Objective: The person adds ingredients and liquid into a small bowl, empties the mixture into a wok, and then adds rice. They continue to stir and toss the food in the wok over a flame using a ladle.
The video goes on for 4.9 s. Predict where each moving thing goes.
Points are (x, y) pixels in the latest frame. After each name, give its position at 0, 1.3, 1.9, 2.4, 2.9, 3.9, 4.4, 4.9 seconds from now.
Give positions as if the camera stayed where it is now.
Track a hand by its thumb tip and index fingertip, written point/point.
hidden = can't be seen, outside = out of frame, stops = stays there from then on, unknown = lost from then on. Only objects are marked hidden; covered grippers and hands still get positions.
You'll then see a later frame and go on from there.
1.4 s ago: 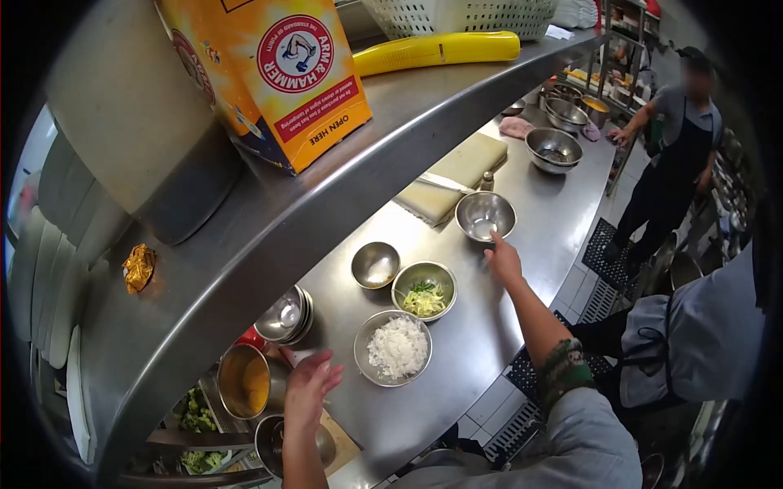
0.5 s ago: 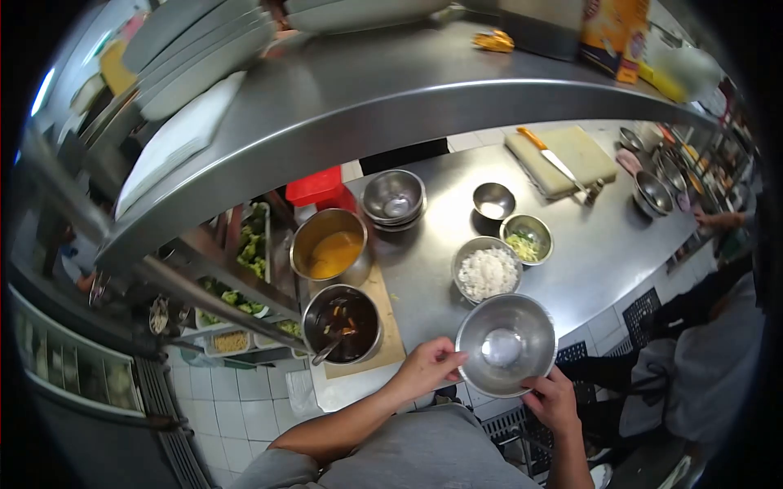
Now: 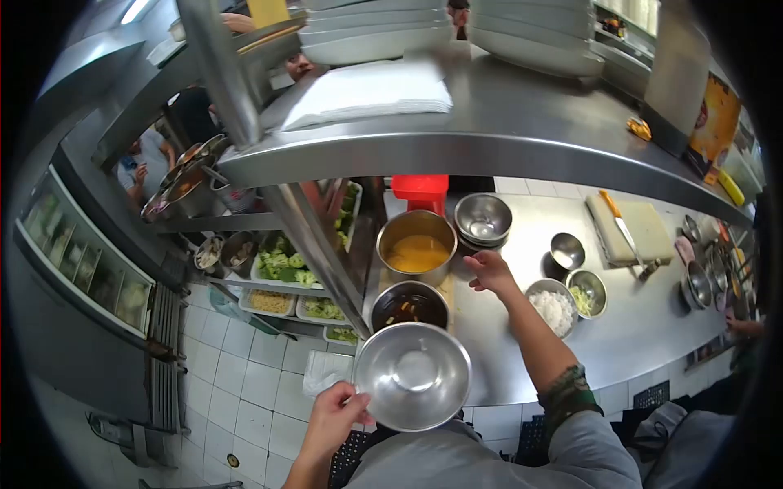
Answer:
steel mixing bowl: (412, 375) (425, 262) (414, 256) stops
steel pot for beaten egg: (416, 247) (528, 220) (507, 239) (464, 235) (445, 235) (426, 208) (403, 198) (460, 202)
left hand: (368, 396)/(365, 403) (398, 283)/(396, 292) (398, 264)/(385, 256) (337, 397)/(330, 387) (286, 400)/(282, 393) (277, 394)/(275, 390) (273, 385)/(271, 381) (292, 356)/(290, 348)
right hand: (468, 260)/(472, 263) (576, 210)/(572, 221) (547, 224)/(553, 240) (495, 213)/(499, 213) (475, 198)/(480, 202) (457, 152)/(461, 146) (441, 146)/(444, 141) (518, 165)/(522, 161)

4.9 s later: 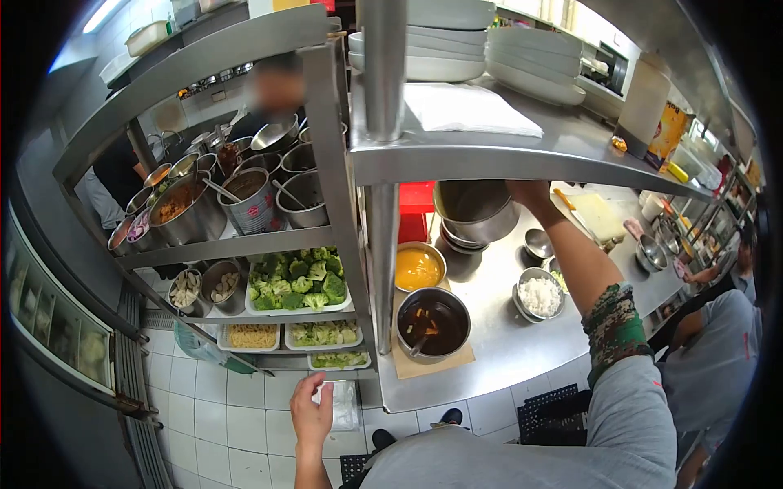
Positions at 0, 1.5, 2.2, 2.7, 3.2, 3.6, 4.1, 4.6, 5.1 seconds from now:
steel pot for beaten egg: (476, 208) hidden (519, 181) hidden hidden hidden hidden hidden hidden
steel bowl for white rice: (538, 295) (538, 295) (536, 322) (540, 342) hidden hidden hidden hidden hidden
left hand: (329, 385)/(323, 377) (375, 276)/(363, 277) (400, 279)/(382, 263) unknown
right hand: (510, 174)/(511, 170) (581, 274)/(578, 280) (536, 344)/(534, 347) unknown

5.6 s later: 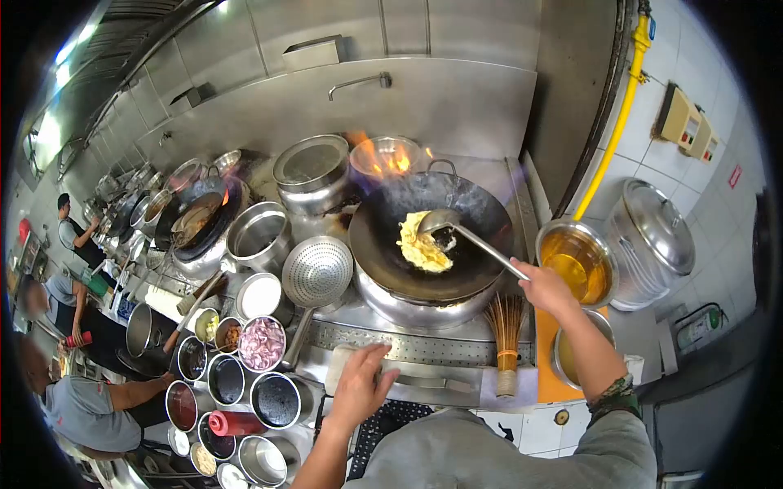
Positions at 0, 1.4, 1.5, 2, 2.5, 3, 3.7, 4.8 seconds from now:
long steel ladle with wooden handle: (483, 246) (486, 259) (486, 246) (488, 262) (487, 263) (510, 265) (490, 242) (502, 268)
large black wok: (431, 237) (426, 243) (428, 243) (423, 241) (426, 246) (425, 241) (429, 239) (422, 256)
left hand: (391, 374)/(384, 351) (433, 316)/(428, 313) (431, 328)/(427, 324) (434, 314)/(428, 312) (431, 310)/(427, 306) (426, 307)/(421, 302) (376, 396)/(373, 384) (435, 334)/(429, 329)
right hand: (532, 285)/(524, 265) (545, 293)/(530, 271) (540, 290)/(527, 267) (548, 299)/(533, 279) (545, 296)/(531, 273) (570, 300)/(559, 279) (520, 282)/(515, 261) (566, 301)/(550, 278)

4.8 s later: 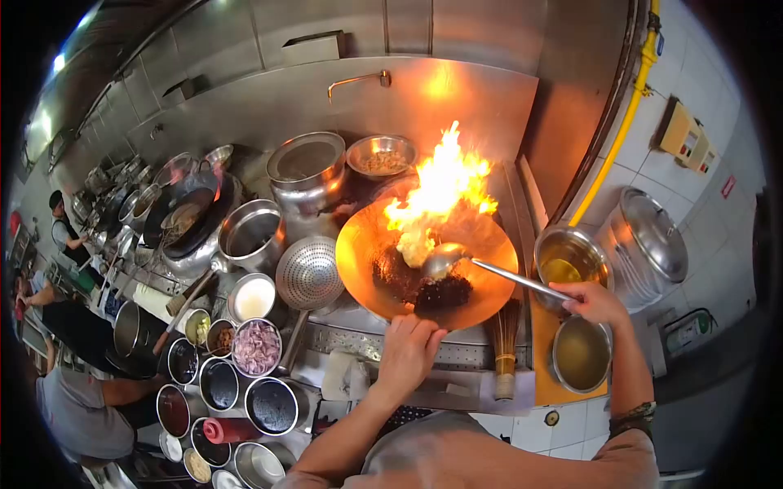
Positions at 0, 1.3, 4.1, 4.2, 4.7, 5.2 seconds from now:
steel bowl for white rice: hidden hidden outside (235, 441) (403, 213) (425, 206)
long steel ladle with wooden handle: (504, 274) (470, 271) (504, 263) (508, 265) (529, 270) (538, 282)
large black wok: (426, 260) (430, 241) stops
fried egg: (416, 242) (409, 246) (435, 257) (443, 252) (447, 246) (447, 246)
left hand: (440, 339)/(434, 335) (425, 416)/(418, 408) outside (242, 487)/(238, 482) (379, 237)/(376, 239) (402, 219)/(403, 209)
right hand: (567, 307)/(552, 284) (493, 312)/(488, 290) (551, 306)/(543, 280) (558, 302)/(548, 277) (577, 325)/(571, 298) (585, 355)/(584, 327)

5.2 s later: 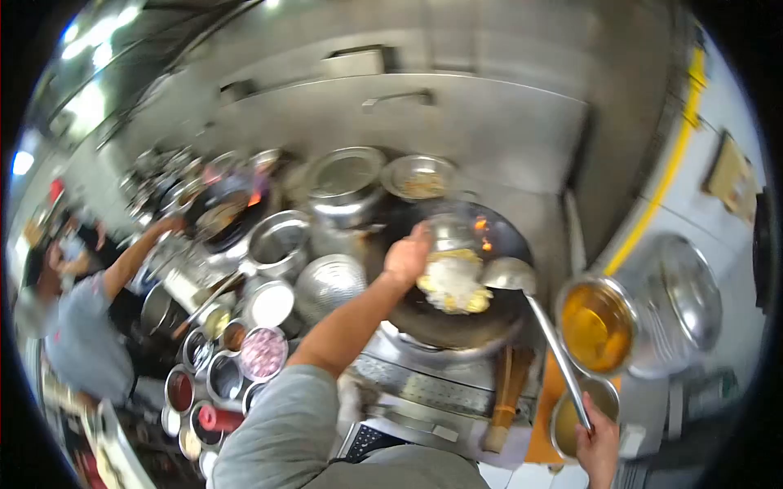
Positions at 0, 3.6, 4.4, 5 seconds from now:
small steel bowl of chopped greens: hidden (153, 461) (323, 295) (323, 295)
long steel ladle with wooden handle: (551, 340) (479, 262) (492, 230) (504, 265)
large black wok: (450, 275) (450, 275) (450, 275) (439, 287)
fried egg: (455, 291) (373, 334) (436, 289) (402, 287)
left hand: (423, 250)/(426, 239) (157, 487)/(158, 481) (437, 354)/(431, 343) (426, 375)/(414, 371)
right hand: (582, 427)/(588, 399) (520, 174)/(517, 208) (517, 144)/(516, 163) (548, 160)/(550, 180)

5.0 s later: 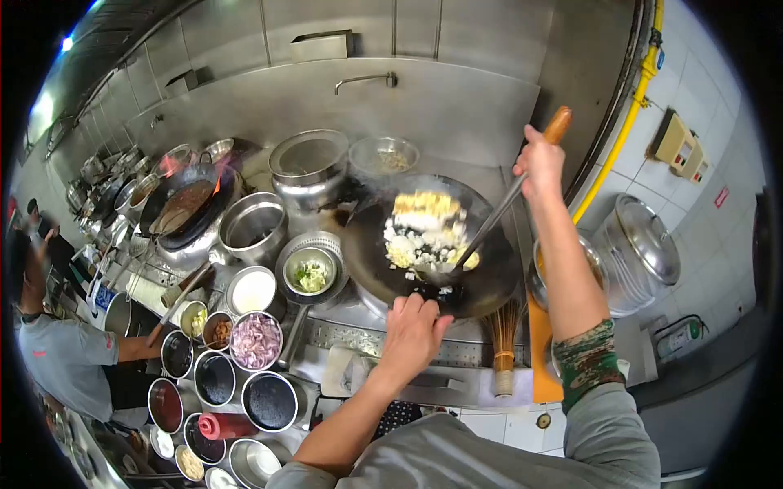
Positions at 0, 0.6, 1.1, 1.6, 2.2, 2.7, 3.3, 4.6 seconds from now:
long steel ladle with wooden handle: (498, 213) (483, 199) (490, 205) (480, 202) (479, 194) (489, 205) (488, 193) (484, 181)
large black wok: (428, 247) (431, 233) (433, 238) (432, 244) (437, 234) (440, 240) (431, 251) (426, 217)
fried egg: (428, 230) (434, 235) (424, 258) (430, 241) (431, 234) (430, 262) (429, 209) (419, 220)
left hand: (448, 320)/(436, 317) (431, 305)/(423, 300) (449, 316)/(438, 315) (438, 322)/(430, 318) (438, 311)/(431, 301) (458, 308)/(446, 306) (433, 350)/(424, 346) (293, 282)/(285, 282)
right hand: (529, 126)/(532, 142) (510, 139)/(514, 156) (510, 113)/(514, 123) (498, 121)/(498, 143) (500, 125)/(507, 136) (507, 113)/(511, 126) (513, 112)/(517, 128) (501, 112)/(510, 126)

